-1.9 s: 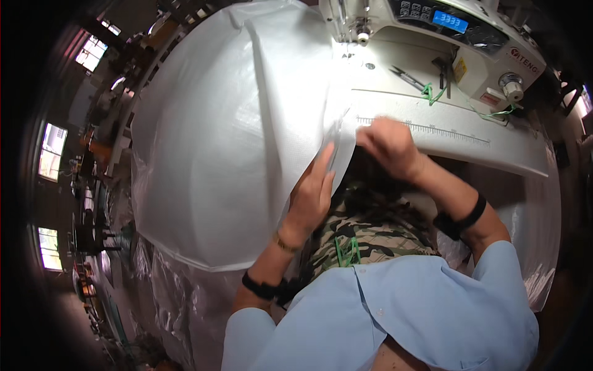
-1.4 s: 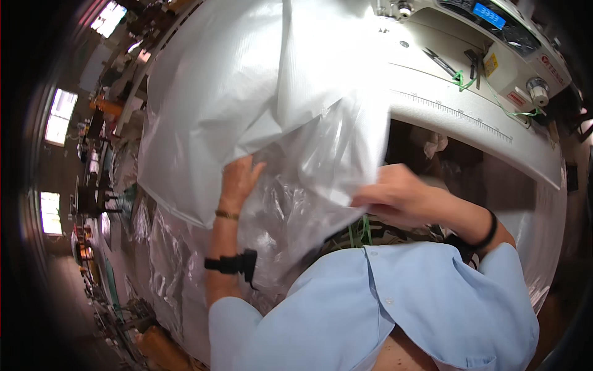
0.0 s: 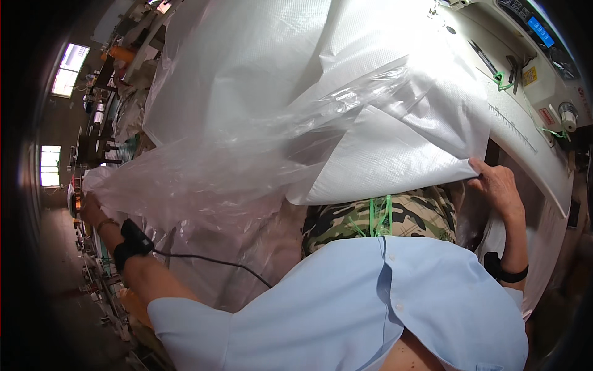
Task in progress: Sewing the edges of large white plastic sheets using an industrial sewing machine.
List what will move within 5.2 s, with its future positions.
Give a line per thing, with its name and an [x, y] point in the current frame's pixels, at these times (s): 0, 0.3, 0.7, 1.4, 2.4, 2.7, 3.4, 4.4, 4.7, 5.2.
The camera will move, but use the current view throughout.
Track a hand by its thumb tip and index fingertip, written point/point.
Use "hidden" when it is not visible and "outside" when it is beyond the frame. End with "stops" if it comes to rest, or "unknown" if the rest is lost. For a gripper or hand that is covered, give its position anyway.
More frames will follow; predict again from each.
large white woven plastic sheet: [310, 83] [302, 89] [323, 88] [347, 92] [282, 79] [294, 65] [278, 31] [279, 65] [281, 61] [311, 37]
clear plastic liner sheet: [236, 167] [265, 157] [320, 124] [360, 119] [326, 143] [336, 134] [294, 91] [303, 139] [303, 140] [336, 115]
left hand: [85, 186]/[84, 190] [147, 116]/[148, 82] [376, 149]/[388, 136] [368, 146]/[368, 148] [337, 188]/[346, 188] [335, 186]/[342, 190] [336, 189]/[350, 186] [335, 209]/[350, 194] [329, 212]/[346, 185] [349, 187]/[364, 181]
right hand: [476, 182]/[476, 169] [411, 161]/[418, 136] [392, 247]/[391, 240] [370, 291]/[374, 280] [273, 338]/[276, 324] [270, 322]/[272, 310] [247, 95]/[249, 85] [392, 79]/[396, 71] [398, 71]/[406, 66] [398, 56]/[409, 34]

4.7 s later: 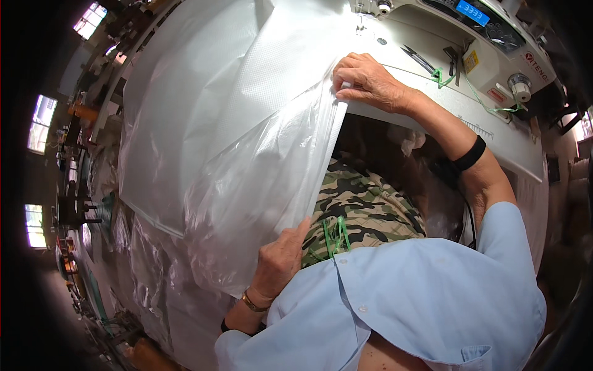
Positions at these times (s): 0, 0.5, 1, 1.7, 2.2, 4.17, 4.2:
large white woven plastic sheet: [227, 116] [251, 85] [243, 70] [252, 82] [250, 112] [248, 117] [248, 117]
clear plastic liner sheet: [259, 185] [286, 155] [299, 110] [328, 145] [289, 157] [328, 174] [330, 172]
left hand: [298, 245]/[307, 219] [312, 219]/[325, 211] [320, 146]/[327, 148] [334, 103]/[333, 81] [318, 183]/[314, 174] [271, 232]/[276, 222] [270, 231]/[274, 221]
right hand: [336, 100]/[344, 92] [336, 84]/[345, 58] [338, 91]/[349, 55] [360, 52]/[360, 45] [391, 146]/[403, 126] [381, 174]/[364, 181] [378, 178]/[363, 186]

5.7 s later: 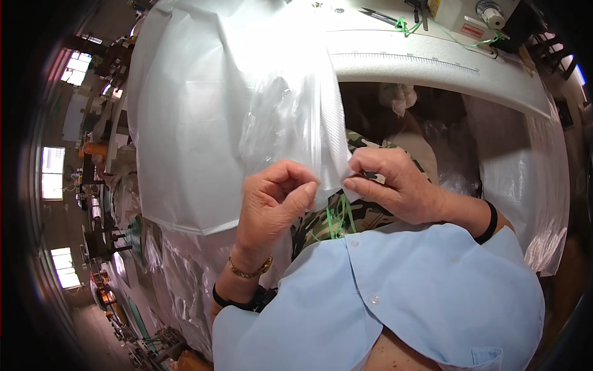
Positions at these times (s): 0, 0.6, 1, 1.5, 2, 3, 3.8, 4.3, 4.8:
large white woven plastic sheet: [218, 111] [205, 135] [216, 135] [215, 91] [198, 95] [200, 143] [201, 167] [197, 110] [206, 93]
clear plastic liner sheet: [283, 125] [277, 137] [276, 133] [272, 122] [252, 127] [260, 155] [252, 167] [263, 127] [273, 118]
left hand: [308, 186]/[311, 184] [314, 197]/[318, 190] [309, 178]/[308, 197] [266, 185]/[269, 182] [314, 202]/[310, 204] [328, 199]/[331, 202] [327, 237]/[304, 214] [310, 206]/[313, 196] [323, 200]/[330, 193]
right hand: [350, 184]/[356, 182] [329, 201]/[338, 197] [328, 206]/[332, 203] [250, 159]/[239, 141] [299, 170]/[288, 160] [337, 87]/[343, 87] [310, 177]/[312, 188] [305, 175]/[313, 191] [326, 48]/[326, 32]

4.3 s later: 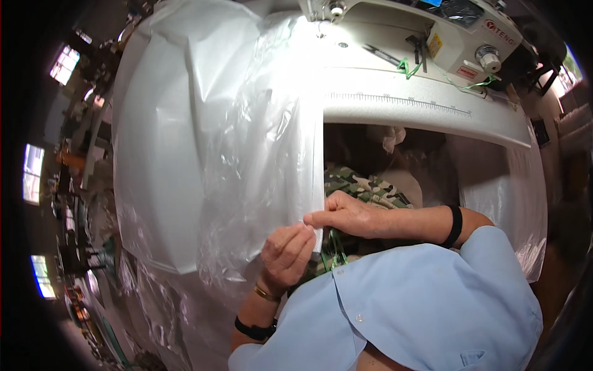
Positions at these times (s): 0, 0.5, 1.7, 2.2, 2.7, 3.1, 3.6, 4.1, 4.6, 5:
large white woven plastic sheet: [190, 139] [201, 114] [206, 86] [197, 83] [188, 90] [189, 88] [186, 91] [187, 93] [187, 88] [182, 87]
clear plastic liner sheet: [259, 162] [273, 149] [265, 73] [263, 64] [260, 62] [256, 60] [249, 68] [250, 64] [255, 55] [253, 54]
left hand: [308, 245]/[313, 235] [320, 237]/[327, 231] [307, 83]/[309, 81] [311, 86]/[311, 84] [317, 69]/[313, 67] [312, 67]/[310, 67] [314, 65]/[309, 64] [311, 65]/[308, 63] [307, 70]/[309, 66] [307, 60]/[309, 58]
right hand: [305, 215]/[311, 230] [324, 80]/[325, 64] [322, 73]/[322, 64] [301, 166]/[306, 161] [325, 72]/[322, 67] [319, 66]/[325, 69] [323, 64]/[327, 63] [326, 66]/[327, 63] [327, 70]/[325, 66] [326, 65]/[326, 60]

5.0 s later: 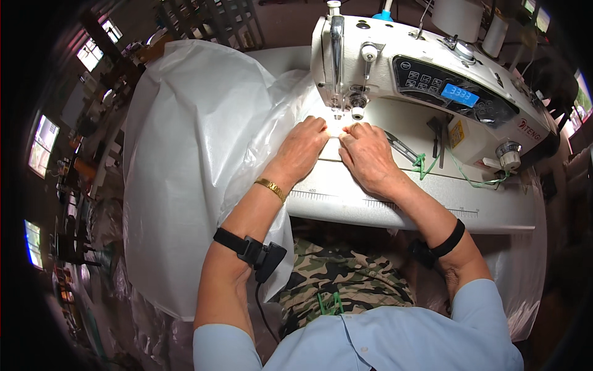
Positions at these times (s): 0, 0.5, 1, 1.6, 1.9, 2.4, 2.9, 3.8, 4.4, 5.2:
large white woven plastic sheet: [195, 167] [189, 175] [183, 174] [182, 162] [196, 142] [224, 127] stops
clear plastic liner sheet: [269, 139] [263, 140] [262, 139] [277, 179] [278, 190] [318, 173] stops
left hand: [324, 139]/[326, 136] [325, 137]/[327, 135] [325, 133]/[327, 134] [241, 111]/[232, 86] [238, 144]/[226, 128] [322, 190]/[321, 174] [408, 212]/[416, 198] [410, 220]/[410, 203] stops
right hand: [342, 149]/[343, 141] [341, 148]/[348, 137] [339, 145]/[351, 137] [342, 150]/[351, 141] [340, 150]/[349, 139] [495, 225]/[493, 223] [529, 132]/[528, 132] [495, 91]/[491, 88] [525, 115]/[520, 121] [529, 127]/[535, 129]

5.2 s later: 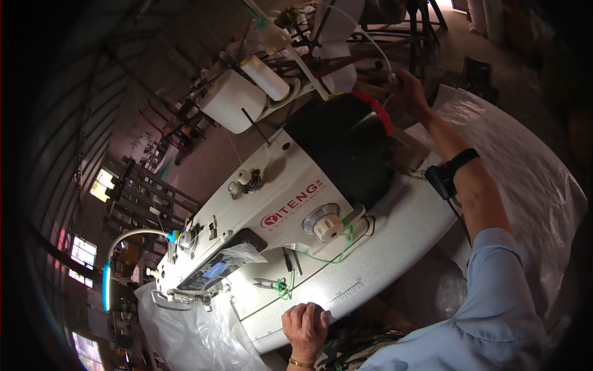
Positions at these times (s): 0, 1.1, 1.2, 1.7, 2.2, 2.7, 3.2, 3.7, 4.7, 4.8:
large white woven plastic sheet: [176, 339] [176, 339] [176, 339] [176, 339] [176, 339] [176, 339] [176, 339] outside [213, 357] [214, 354]
clear plastic liner sheet: [221, 343] [221, 343] [221, 343] [221, 343] [221, 343] [221, 343] [252, 370] [258, 369] [256, 355] [252, 357]
left hand: [322, 313]/[312, 306] [322, 314]/[312, 307] [322, 314]/[312, 307] [323, 313]/[312, 306] [328, 312]/[318, 304] [328, 304]/[319, 304] outside outside [205, 346]/[200, 340] [202, 347]/[197, 341]
right hand: [387, 87]/[393, 81] [386, 74]/[378, 74] [384, 74]/[378, 75] [383, 75]/[380, 87] [398, 76]/[391, 72] [377, 272]/[357, 240] [287, 364]/[288, 353] outside [320, 362]/[316, 359] [316, 367]/[313, 365]

